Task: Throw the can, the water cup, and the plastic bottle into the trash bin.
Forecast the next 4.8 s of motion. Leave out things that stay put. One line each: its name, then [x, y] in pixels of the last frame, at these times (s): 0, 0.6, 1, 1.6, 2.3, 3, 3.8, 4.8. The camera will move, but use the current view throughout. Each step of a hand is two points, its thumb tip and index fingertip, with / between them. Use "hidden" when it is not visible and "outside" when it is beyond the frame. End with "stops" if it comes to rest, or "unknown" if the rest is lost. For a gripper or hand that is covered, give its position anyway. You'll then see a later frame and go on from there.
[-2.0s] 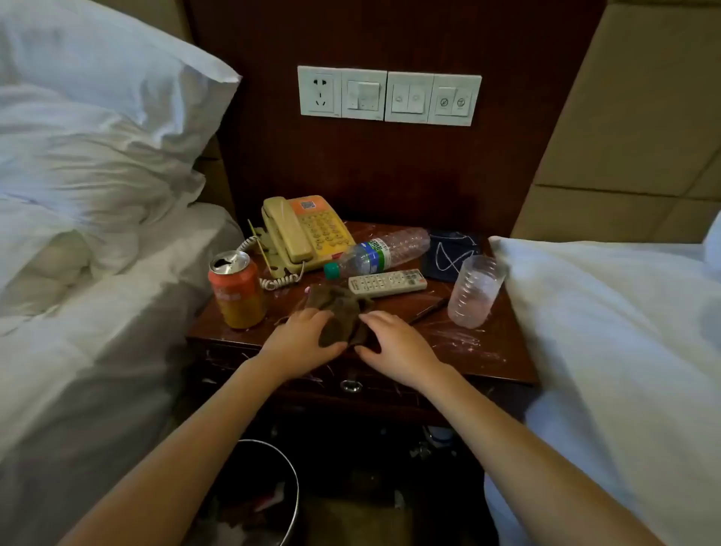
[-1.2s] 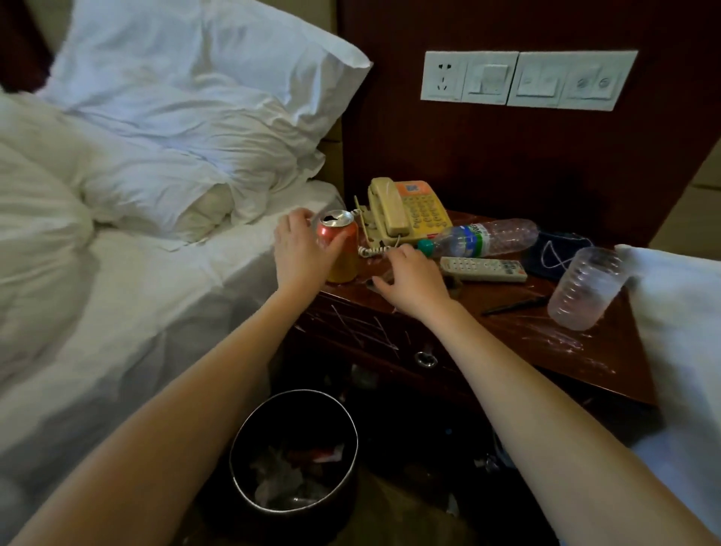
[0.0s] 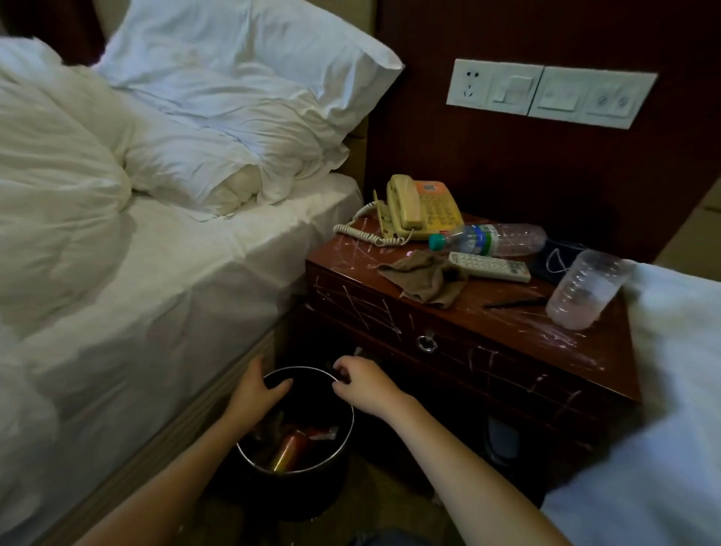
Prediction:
clear plastic cup: [587, 290] [587, 290] [578, 289] [346, 294] [304, 438] hidden hidden hidden
plastic bottle with green cap: [491, 240] [491, 240] [491, 240] [491, 240] [491, 240] [491, 241] [373, 279] [315, 436]
left hand: [293, 384]/[268, 356] [569, 295]/[538, 265] [548, 280]/[518, 257] [355, 299]/[342, 280] [362, 269]/[342, 257] [445, 251]/[436, 235] [299, 297]/[311, 292] [352, 341]/[356, 322]
right hand: [331, 380]/[330, 366] [580, 308]/[604, 313] [552, 293]/[588, 277] [355, 310]/[380, 268] [412, 296]/[411, 286] [465, 308]/[469, 291] [421, 303]/[431, 285] [408, 341]/[405, 329]

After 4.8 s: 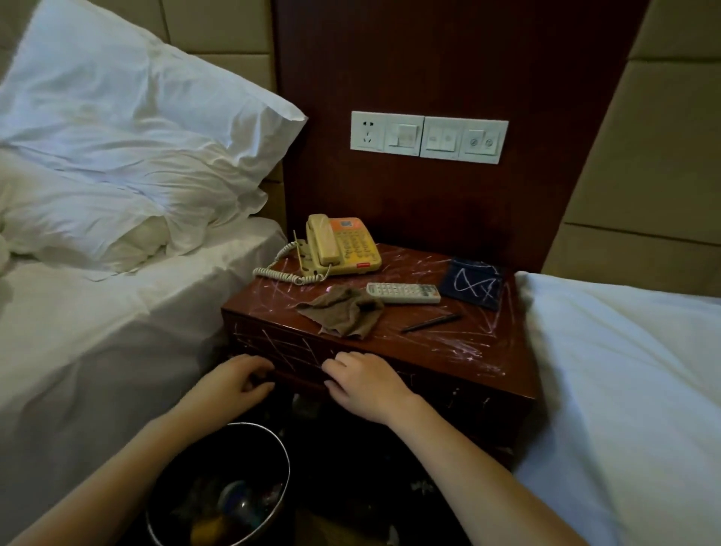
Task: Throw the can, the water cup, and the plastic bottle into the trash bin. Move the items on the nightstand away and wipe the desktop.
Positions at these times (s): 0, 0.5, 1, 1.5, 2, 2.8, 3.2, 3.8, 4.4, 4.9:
brown cleaning cloth: [341, 311] [338, 305] [388, 299] [372, 322] [370, 323] [371, 318] [386, 326] stops
yellow corded telephone: [340, 245] [340, 245] [340, 245] [340, 245] [340, 245] [340, 245] [340, 245] [339, 243] [339, 249] [319, 240]
small pink scraps: hidden hidden [335, 285] hidden hidden [220, 461] hidden hidden hidden hidden
left hand: [270, 386]/[275, 366] [378, 312]/[365, 287] [390, 287]/[393, 280] [337, 289]/[342, 275] [325, 294]/[335, 284] [219, 427]/[223, 414] [271, 298]/[268, 302] [319, 237]/[307, 252] [321, 230]/[303, 245] [305, 220]/[289, 237]
right hand: [326, 377]/[324, 365] [429, 324]/[421, 305] [388, 305]/[383, 272] [373, 322]/[357, 296] [372, 322]/[359, 301] [378, 322]/[357, 297] [391, 289]/[383, 281] [371, 259]/[373, 251] [373, 253]/[372, 258] [344, 252]/[341, 255]

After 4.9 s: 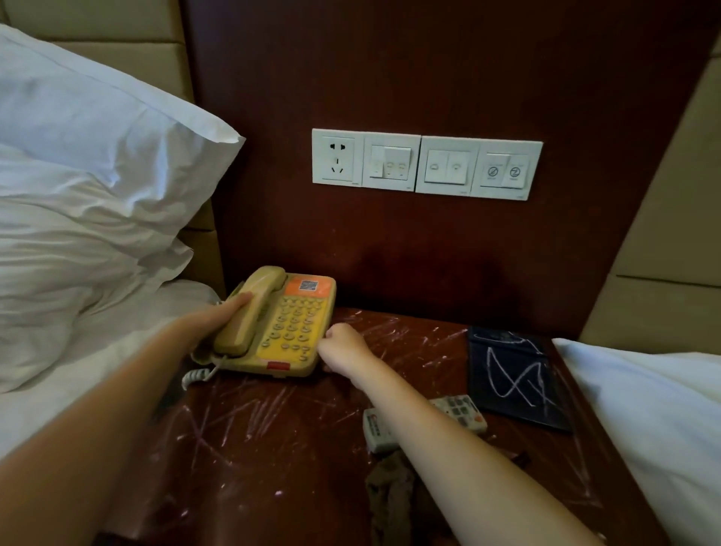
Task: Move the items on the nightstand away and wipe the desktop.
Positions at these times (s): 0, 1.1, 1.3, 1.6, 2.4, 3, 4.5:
yellow corded telephone: [276, 321] [267, 334] stops
white remote control: [428, 422] [535, 442] [532, 450] [537, 438] [286, 246] [294, 279] [281, 310]
dark blue notepad holder: [516, 377] [510, 366] [498, 367] [512, 367] [332, 297] [306, 320] [316, 324]
left hand: [252, 292]/[229, 315] [524, 464]/[497, 406] [527, 478]/[496, 426] [520, 463]/[500, 418] [311, 259]/[285, 241] [308, 298]/[287, 280] [410, 494]/[384, 511]
right hand: [318, 340]/[314, 347] [498, 394]/[531, 387] [491, 394]/[521, 385] [519, 387]/[540, 384] [365, 303]/[362, 299] [330, 320]/[339, 322] [418, 446]/[426, 442]

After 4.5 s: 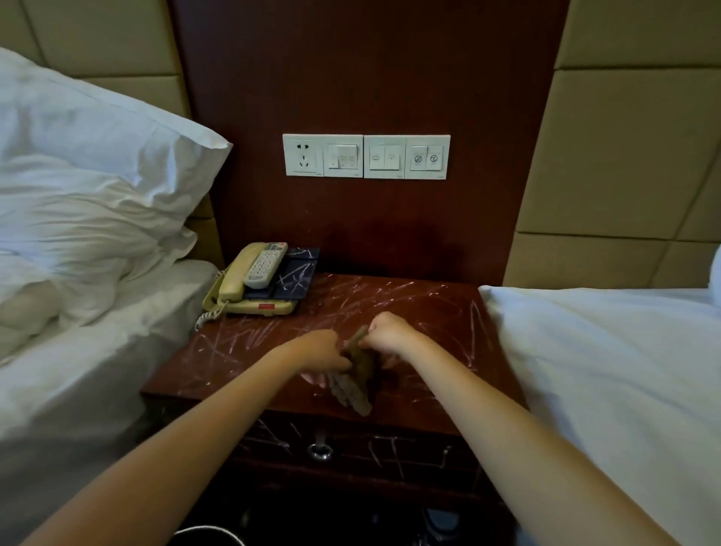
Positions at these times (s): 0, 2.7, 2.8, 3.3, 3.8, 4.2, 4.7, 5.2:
brown cleaning cloth: [353, 371] [307, 361] [285, 361] [391, 379] [213, 358] [325, 361] [220, 339] [328, 357]
left hand: [350, 364]/[334, 373] [334, 379]/[315, 345] [299, 379]/[278, 346] [413, 401]/[403, 363] [228, 369]/[206, 346] [349, 383]/[338, 349] [240, 348]/[219, 330] [353, 376]/[344, 344]
right hand: [358, 341]/[366, 341] [377, 381]/[375, 355] [396, 376]/[395, 351] [439, 357]/[437, 341] [338, 360]/[340, 343] [350, 342]/[352, 327] [342, 344]/[342, 342] [361, 331]/[358, 322]

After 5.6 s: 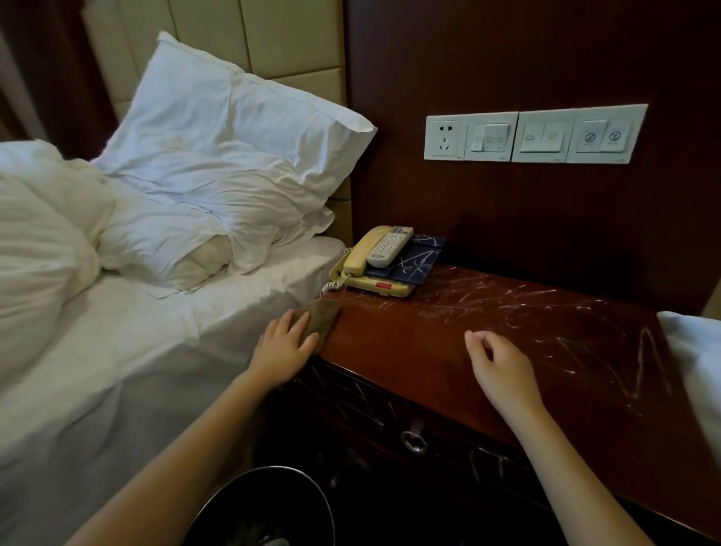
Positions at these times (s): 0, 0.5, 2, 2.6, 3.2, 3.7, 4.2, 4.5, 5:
brown cleaning cloth: [313, 321] [360, 356] [364, 360] [296, 355] [280, 374] [391, 436] [294, 364] [341, 369] [289, 332]
left hand: [316, 332]/[306, 310] [360, 391]/[365, 346] [366, 394]/[379, 346] [327, 362]/[289, 362] [280, 320]/[314, 340] [356, 355]/[408, 391] [352, 342]/[318, 364] [393, 380]/[357, 343] [304, 327]/[293, 314]
right hand: [467, 331]/[465, 334] [466, 332]/[465, 340] [454, 339]/[457, 355] [456, 339]/[459, 357] [455, 337]/[462, 360] stops

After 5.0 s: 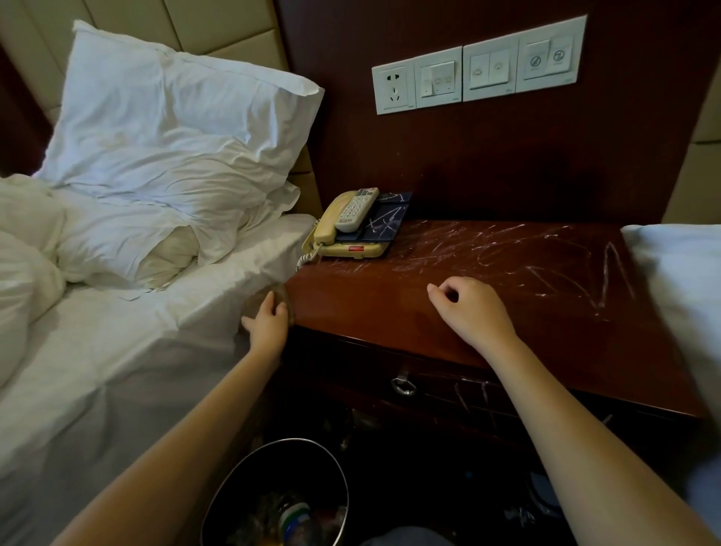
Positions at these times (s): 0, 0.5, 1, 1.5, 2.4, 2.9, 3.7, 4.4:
brown cleaning cloth: [268, 310] [351, 336] [267, 315] [347, 333] [302, 278] [314, 277] [481, 315] [488, 336]
left hand: [281, 301]/[269, 292] [383, 327]/[341, 311] [286, 307]/[255, 298] [380, 330]/[343, 311] [312, 282]/[301, 269] [319, 288]/[318, 272] [544, 341]/[542, 319] [394, 307]/[394, 291]
right hand: [429, 284]/[438, 304] [427, 286]/[437, 306] [431, 283]/[440, 304] [430, 285]/[437, 304] [425, 286]/[433, 301] [429, 285]/[437, 303] [526, 260]/[510, 262] [404, 347]/[423, 303]

